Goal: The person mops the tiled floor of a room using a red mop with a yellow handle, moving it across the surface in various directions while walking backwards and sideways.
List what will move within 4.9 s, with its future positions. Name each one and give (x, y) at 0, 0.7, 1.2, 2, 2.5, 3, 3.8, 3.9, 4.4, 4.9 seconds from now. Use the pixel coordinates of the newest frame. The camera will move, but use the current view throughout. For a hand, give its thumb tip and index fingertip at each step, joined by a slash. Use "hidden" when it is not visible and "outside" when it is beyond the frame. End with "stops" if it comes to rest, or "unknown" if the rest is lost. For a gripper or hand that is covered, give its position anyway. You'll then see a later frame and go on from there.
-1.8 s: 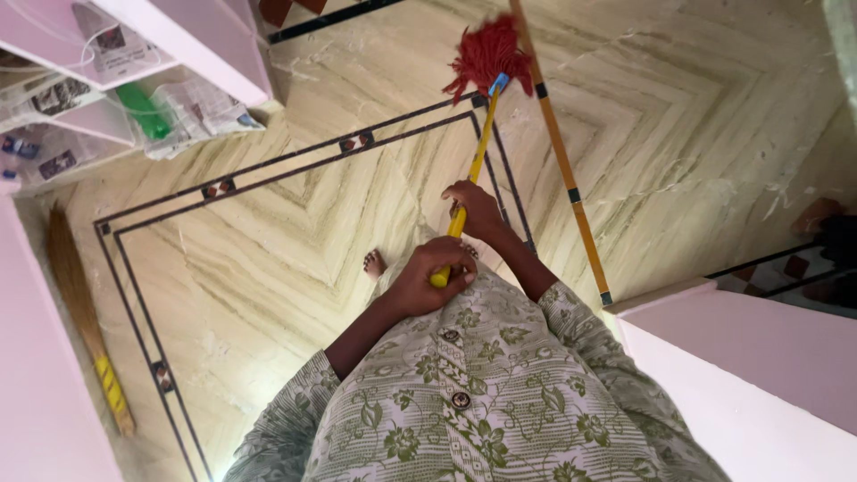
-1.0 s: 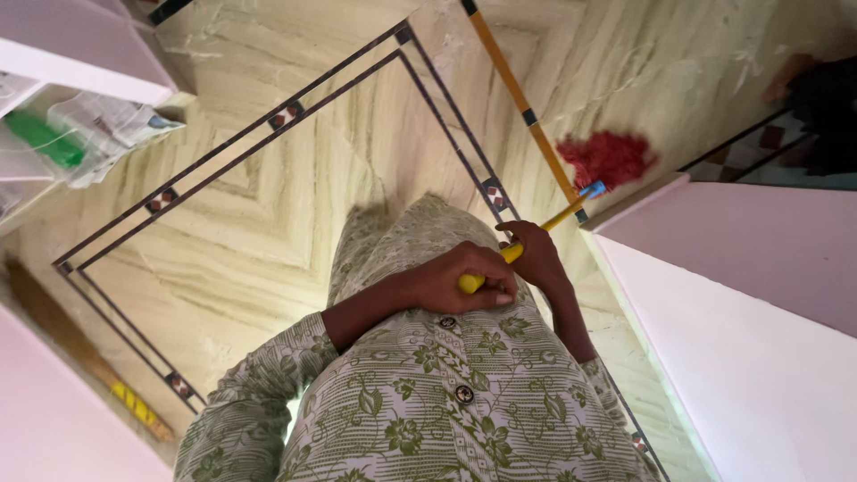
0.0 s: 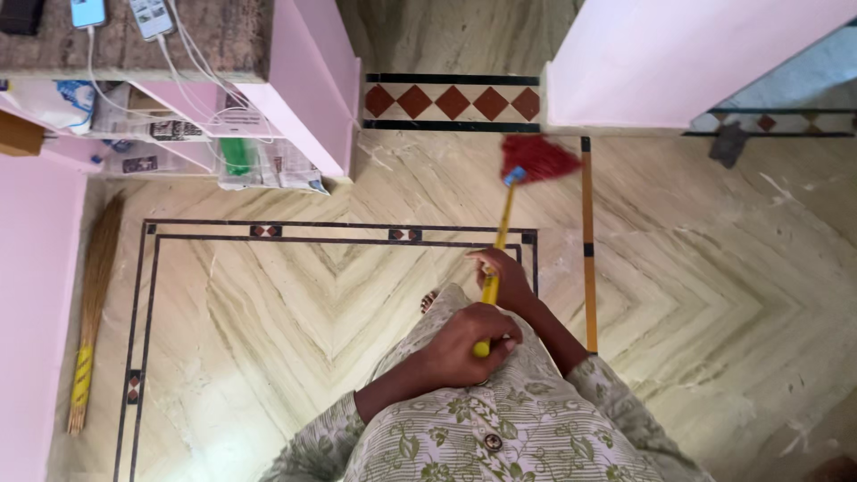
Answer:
red mop with yellow handle: (512, 185) (394, 148) (473, 67) (486, 109) (399, 165) (449, 164) (462, 199) (482, 204) (619, 274) (606, 308)
left hand: (509, 348)/(513, 347) (535, 241)/(533, 232) (576, 192)/(575, 187) (538, 208)/(534, 211) (670, 261)/(673, 202) unknown
right hand: (481, 277)/(471, 256) (441, 228)/(431, 222) (497, 175)/(489, 169) (472, 203)/(463, 194) (434, 230)/(424, 227) (475, 212)/(467, 206) (474, 263)/(471, 244) (492, 273)/(483, 247) (559, 308)/(558, 300) (533, 345)/(531, 323)

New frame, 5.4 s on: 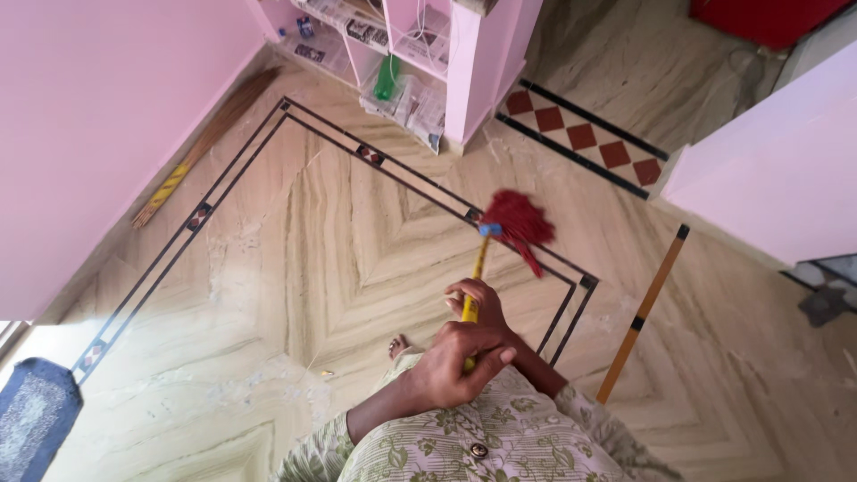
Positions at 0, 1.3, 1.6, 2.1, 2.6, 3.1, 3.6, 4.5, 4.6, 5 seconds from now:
red mop with yellow handle: (486, 237) (552, 382) (628, 478) outside (388, 426) (278, 362) (363, 438) outside outside outside
left hand: (511, 359)/(498, 366) outside outside outside outside outside outside outside outside outside
right hand: (448, 301)/(449, 292) (497, 437)/(495, 427) outside/(530, 466) outside/(480, 477) (326, 471)/(331, 449) (279, 443)/(272, 428) outside outside outside outside

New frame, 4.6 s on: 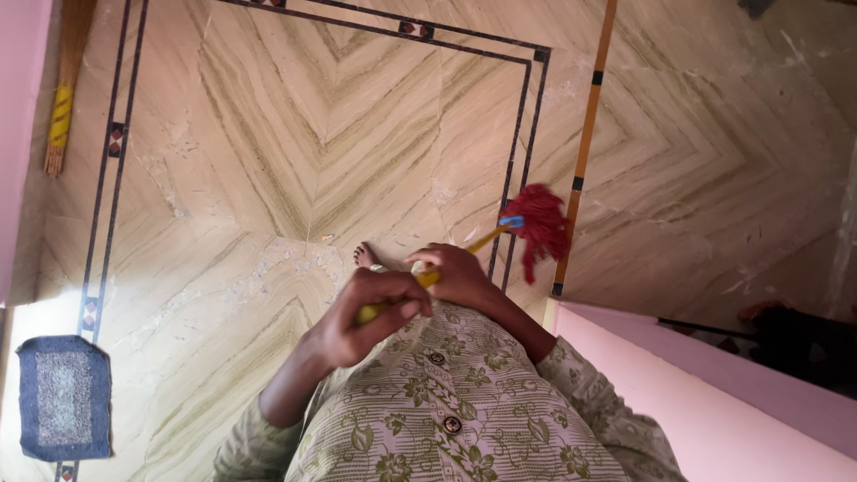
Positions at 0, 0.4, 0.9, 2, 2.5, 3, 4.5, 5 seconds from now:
red mop with yellow handle: (505, 226) (384, 175) (431, 185) (455, 258) (220, 273) (207, 353) (203, 329) (184, 318)
left hand: (415, 314)/(426, 319) (425, 352)/(427, 342) (489, 382)/(486, 367) (463, 410)/(472, 414) (308, 474)/(312, 467) outside outside outside
right hand: (421, 285)/(411, 262) (373, 279)/(360, 267) (436, 289)/(413, 268) (431, 317)/(420, 294) (291, 358)/(271, 343) (298, 427)/(269, 408) (279, 402)/(260, 393) (298, 363)/(275, 358)

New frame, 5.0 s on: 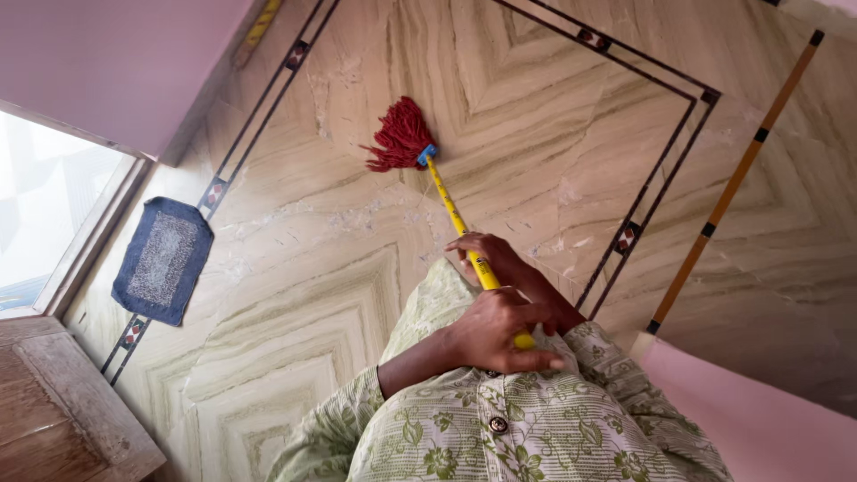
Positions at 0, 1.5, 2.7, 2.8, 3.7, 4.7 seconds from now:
red mop with yellow handle: (430, 163) (650, 238) (344, 126) (373, 129) (655, 233) (364, 20)
left hand: (555, 367)/(543, 338) (660, 387)/(634, 381) (389, 273)/(390, 264) (389, 276)/(393, 269) (618, 313)/(620, 314) (417, 142)/(412, 138)
right hand: (466, 264)/(450, 250) (595, 301)/(588, 277) (364, 260)/(358, 250) (365, 263)/(364, 252) (573, 270)/(567, 254) (376, 156)/(386, 148)

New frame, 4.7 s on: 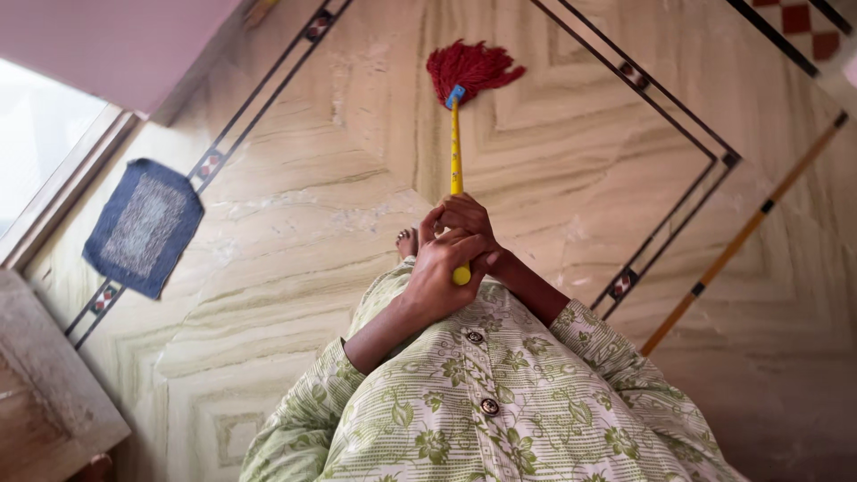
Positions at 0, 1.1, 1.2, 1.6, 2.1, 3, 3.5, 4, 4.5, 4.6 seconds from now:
red mop with yellow handle: (455, 106) (502, 82) (551, 81) (711, 157) (721, 267) outside (266, 50) (275, 48) outside outside
left hand: (493, 260)/(489, 255) (579, 280)/(603, 263) (599, 284)/(626, 268) (666, 295)/(682, 284) (694, 274)/(727, 267) (510, 113)/(528, 83) (434, 132)/(439, 101) (467, 137)/(494, 93) (572, 163)/(582, 157) (584, 171)/(590, 168)
right hand: (435, 241)/(445, 229) (497, 202)/(505, 197) (522, 203)/(531, 199) (601, 232)/(613, 234) (611, 270)/(618, 266) (468, 114)/(461, 98) (359, 160)/(341, 144) (379, 137)/(370, 127) (499, 122)/(500, 108) (522, 126)/(525, 114)

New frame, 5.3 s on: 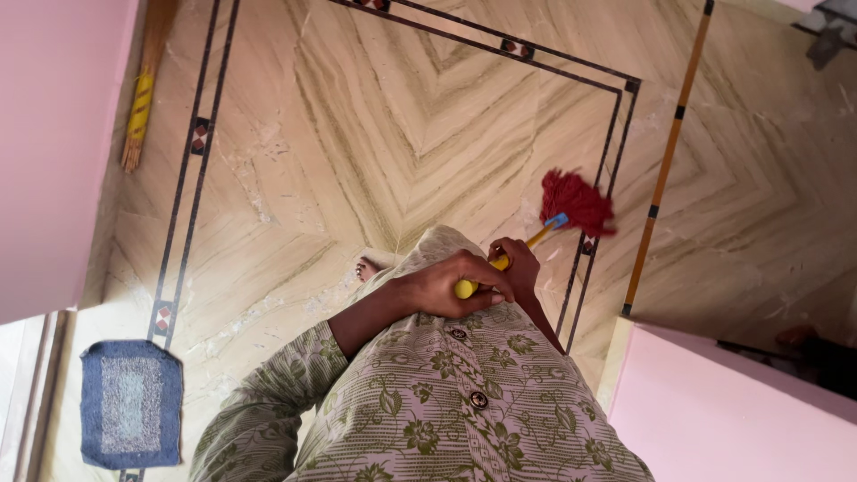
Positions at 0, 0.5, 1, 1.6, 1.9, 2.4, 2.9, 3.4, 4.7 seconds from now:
red mop with yellow handle: (552, 226) (448, 168) (229, 74) (141, 268) (181, 293) (156, 155) outside (474, 15) (32, 182)
left hand: (499, 304)/(511, 303) (428, 300)/(440, 296) (331, 202)/(332, 190) (328, 159)/(315, 147) (340, 140)/(327, 109) (378, 90)/(365, 40) (419, 90)/(427, 62) (435, 77)/(446, 53) (207, 208)/(193, 192)
right hand: (489, 258)/(495, 247) (432, 227)/(431, 215) (307, 166)/(301, 164) (290, 243)/(274, 248) (295, 239)/(271, 235) (301, 156)/(285, 156) (354, 69)/(345, 62) (442, 112)/(442, 96) (219, 246)/(195, 245)

